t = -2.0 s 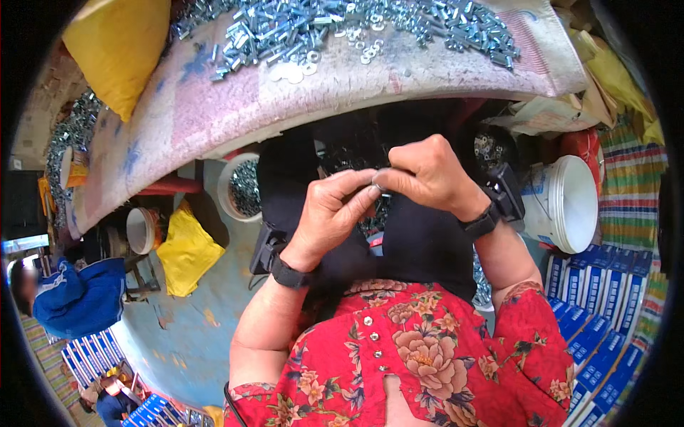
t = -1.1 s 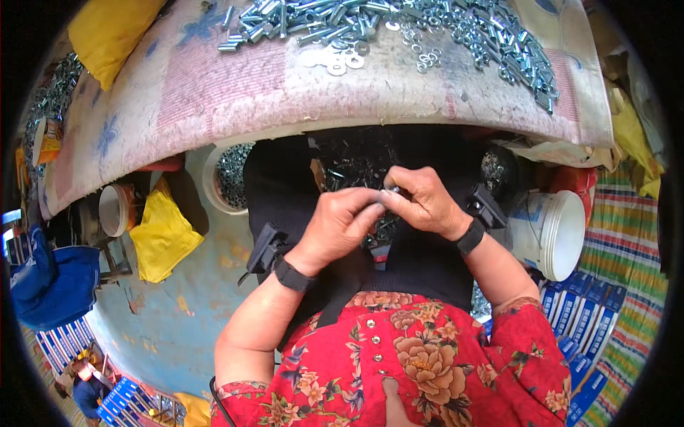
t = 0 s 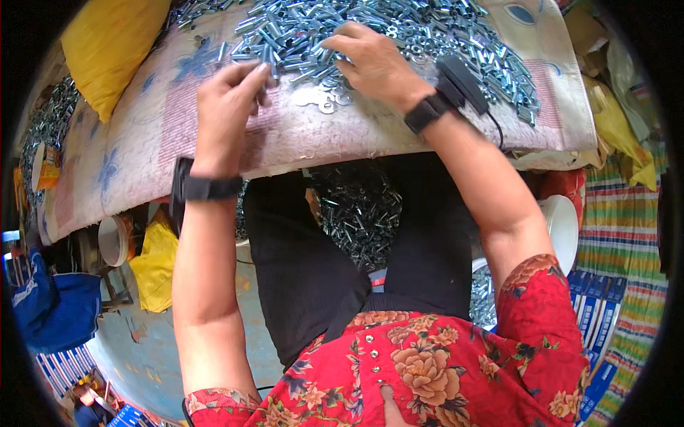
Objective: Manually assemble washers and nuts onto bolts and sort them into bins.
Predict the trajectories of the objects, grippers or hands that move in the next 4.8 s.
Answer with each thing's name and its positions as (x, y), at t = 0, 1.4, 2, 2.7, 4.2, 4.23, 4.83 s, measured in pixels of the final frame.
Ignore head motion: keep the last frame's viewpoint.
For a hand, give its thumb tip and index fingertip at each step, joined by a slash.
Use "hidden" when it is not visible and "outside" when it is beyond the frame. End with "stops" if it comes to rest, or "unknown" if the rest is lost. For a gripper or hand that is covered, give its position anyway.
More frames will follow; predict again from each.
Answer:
silver bolt: (266, 60) (378, 188) (393, 206) (349, 211) (404, 190) (403, 195) (398, 217)
metal sleeve: hidden (412, 169) (396, 205) (348, 216) (402, 197) (400, 199) (398, 223)
flat silver washer: hidden hidden hidden hidden (412, 177) (412, 177) (401, 207)
left hand: (265, 68)/(270, 68) (374, 206)/(376, 192) (383, 217)/(386, 185) (350, 225)/(353, 210) (399, 206)/(411, 202) (395, 208)/(407, 203) (391, 204)/(404, 210)
right hand: (340, 57)/(327, 46) (421, 177)/(414, 159) (383, 211)/(393, 188) (414, 59)/(417, 53) (427, 168)/(410, 159) (420, 173)/(404, 163) (410, 199)/(401, 188)

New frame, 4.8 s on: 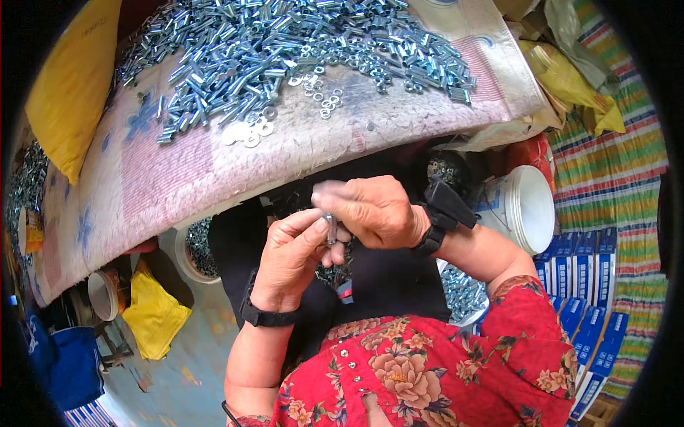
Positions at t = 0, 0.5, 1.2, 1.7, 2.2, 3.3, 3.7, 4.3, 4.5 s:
silver bolt: (330, 228) (290, 201) (314, 224) (315, 228) (323, 230) (333, 223) (293, 223) hidden hidden
metal sleeve: (331, 234) (294, 214) (318, 239) (317, 244) hidden hidden hidden hidden hidden
flat silver washer: (329, 219) (290, 201) (314, 223) (315, 228) (324, 229) (334, 225) (293, 224) hidden hidden
silver hex nut: hidden hidden hidden hidden (330, 215) (334, 219) (292, 216) hidden hidden
left hand: (319, 218)/(336, 220) (286, 209)/(300, 199) (310, 233)/(323, 222) (312, 235)/(325, 226) (320, 239)/(329, 227) (324, 242)/(328, 224) (289, 235)/(301, 224) (276, 193)/(256, 172) (166, 142)/(159, 127)
right hand: (339, 209)/(320, 201) (310, 69)/(316, 46) (368, 106)/(357, 82) (388, 102)/(395, 94) (339, 219)/(324, 208) (359, 205)/(298, 160) (311, 217)/(288, 200) (349, 198)/(358, 203) (303, 198)/(305, 192)

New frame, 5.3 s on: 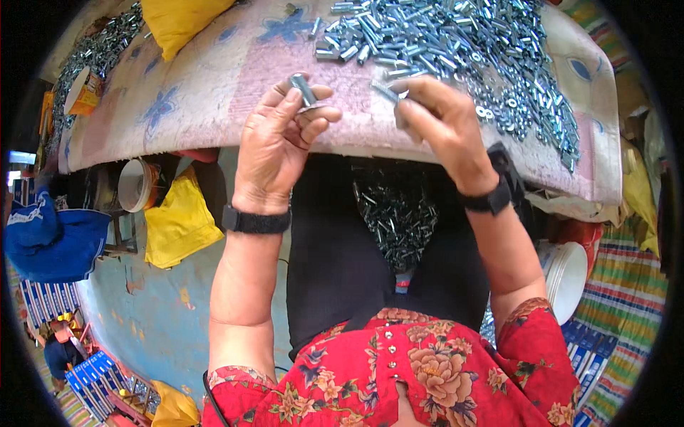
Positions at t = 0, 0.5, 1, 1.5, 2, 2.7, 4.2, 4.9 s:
silver bolt: (303, 92) (419, 206) (433, 229) (398, 213) (428, 207) (429, 194) (442, 177) (426, 176)
metal sleeve: (387, 94) (434, 211) (435, 242) (399, 223) (427, 216) (426, 209) hidden hidden
flat silver washer: hidden hidden hidden hidden (435, 188) (430, 193) (440, 177) (426, 177)
left hand: (290, 93)/(306, 84) (407, 204)/(414, 183) (432, 228)/(433, 240) (395, 204)/(409, 201) (427, 200)/(435, 205) (427, 203)/(433, 197) (435, 190)/(439, 171) (421, 190)/(425, 175)
right hand: (404, 106)/(392, 93) (445, 222)/(444, 212) (418, 270)/(452, 231) (428, 91)/(428, 85) (440, 192)/(441, 183) (469, 107)/(474, 110) (457, 179)/(455, 166) (470, 100)/(477, 95)

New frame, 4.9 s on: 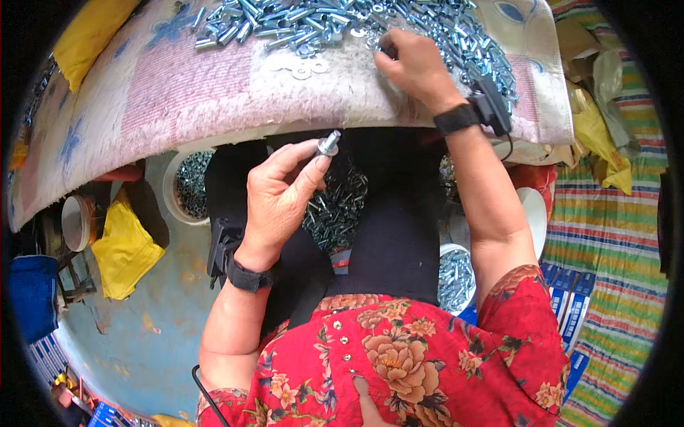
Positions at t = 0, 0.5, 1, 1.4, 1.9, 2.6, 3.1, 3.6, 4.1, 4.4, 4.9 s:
silver bolt: (328, 146) (364, 164) (388, 195) (339, 141) (358, 200) hidden hidden hidden hidden hidden hidden
flat silver washer: (328, 147) (360, 163) (349, 153) (338, 143) hidden hidden hidden hidden hidden hidden hidden
silver hex nut: hidden (378, 156) (390, 193) (341, 131) hidden hidden hidden hidden hidden hidden hidden
silver bolt: hidden hidden hidden hidden hidden hidden (255, 168) (362, 182) (362, 178) (365, 174) (348, 181)
metal sleeve: hidden hidden hidden hidden hidden hidden hidden (397, 174) (387, 176) (372, 173) (346, 187)
left hand: (323, 163)/(327, 145) (357, 182)/(357, 163) (383, 205)/(387, 189) (336, 158)/(341, 145) (349, 216)/(349, 202) (172, 30)/(168, 27) (252, 178)/(260, 171) (354, 199)/(357, 182) (352, 190)/(360, 172) (345, 182)/(356, 166) (344, 197)/(350, 180)
right hand: (376, 56)/(385, 50) (382, 162)/(381, 145) (386, 178)/(400, 154) (372, 298)/(348, 263) (358, 191)/(372, 195) (387, 155)/(393, 151) (372, 18)/(375, 7) (404, 180)/(402, 148) (394, 184)/(401, 148) (376, 182)/(385, 151) (357, 177)/(361, 160)

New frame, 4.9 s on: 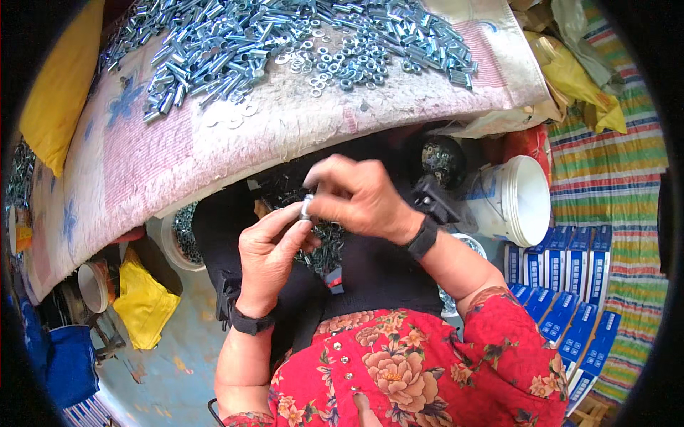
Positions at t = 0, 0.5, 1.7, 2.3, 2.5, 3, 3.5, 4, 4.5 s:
silver bolt: (307, 210) (289, 209) (293, 218) (286, 213) (282, 206) (295, 176) (308, 175) (293, 180) (306, 194)
metal sleeve: (306, 217) (291, 218) (292, 226) (286, 222) (283, 214) (299, 193) hidden hidden hidden
flat silver washer: hidden hidden hidden hidden hidden (289, 158) (307, 177) (292, 183) (305, 195)
left hand: (308, 226)/(310, 208) (288, 220)/(295, 208) (291, 232)/(297, 219) (285, 227)/(292, 214) (281, 218)/(289, 205) (293, 190)/(303, 169) (309, 193)/(309, 175) (293, 197)/(298, 181) (306, 213)/(304, 191)
right hand: (312, 206)/(313, 188) (325, 84)/(308, 58) (300, 82)/(301, 77) (287, 103)/(299, 98) (290, 96)/(298, 98) (297, 154)/(293, 150) (325, 141)/(325, 133) (333, 62)/(332, 52) (327, 196)/(316, 175)

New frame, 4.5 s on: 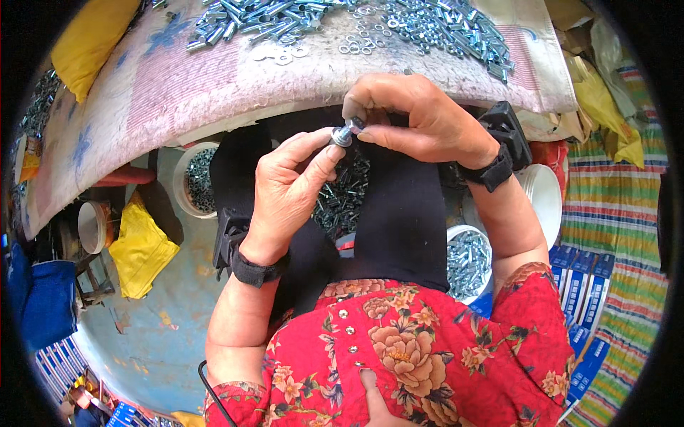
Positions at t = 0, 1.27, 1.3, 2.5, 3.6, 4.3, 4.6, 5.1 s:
silver bolt: (342, 136) (344, 166) (345, 164) (356, 170) hidden hidden hidden hidden
flat silver washer: (341, 137) (342, 165) (343, 164) hidden hidden hidden hidden hidden
silver hex nut: (355, 125) (356, 159) (356, 157) hidden hidden hidden hidden hidden
silver bolt: hidden hidden hidden hidden (252, 125) (324, 136) (334, 148) (315, 148)
metal sleeve: hidden hidden hidden hidden (330, 16) (353, 117) (345, 143) (313, 154)
left hand: (339, 153)/(340, 134) (330, 175)/(342, 169) (333, 176)/(344, 168) (339, 151)/(330, 138) (248, 140)/(258, 132) (314, 149)/(321, 134) (324, 168)/(325, 132) (318, 163)/(320, 144)
right hand: (365, 136)/(359, 113) (364, 169)/(360, 152) (361, 167)/(361, 152) (361, 149)/(375, 159) (338, 17)/(336, 12) (365, 120)/(360, 106) (331, 152)/(348, 143) (375, 46)/(375, 40)

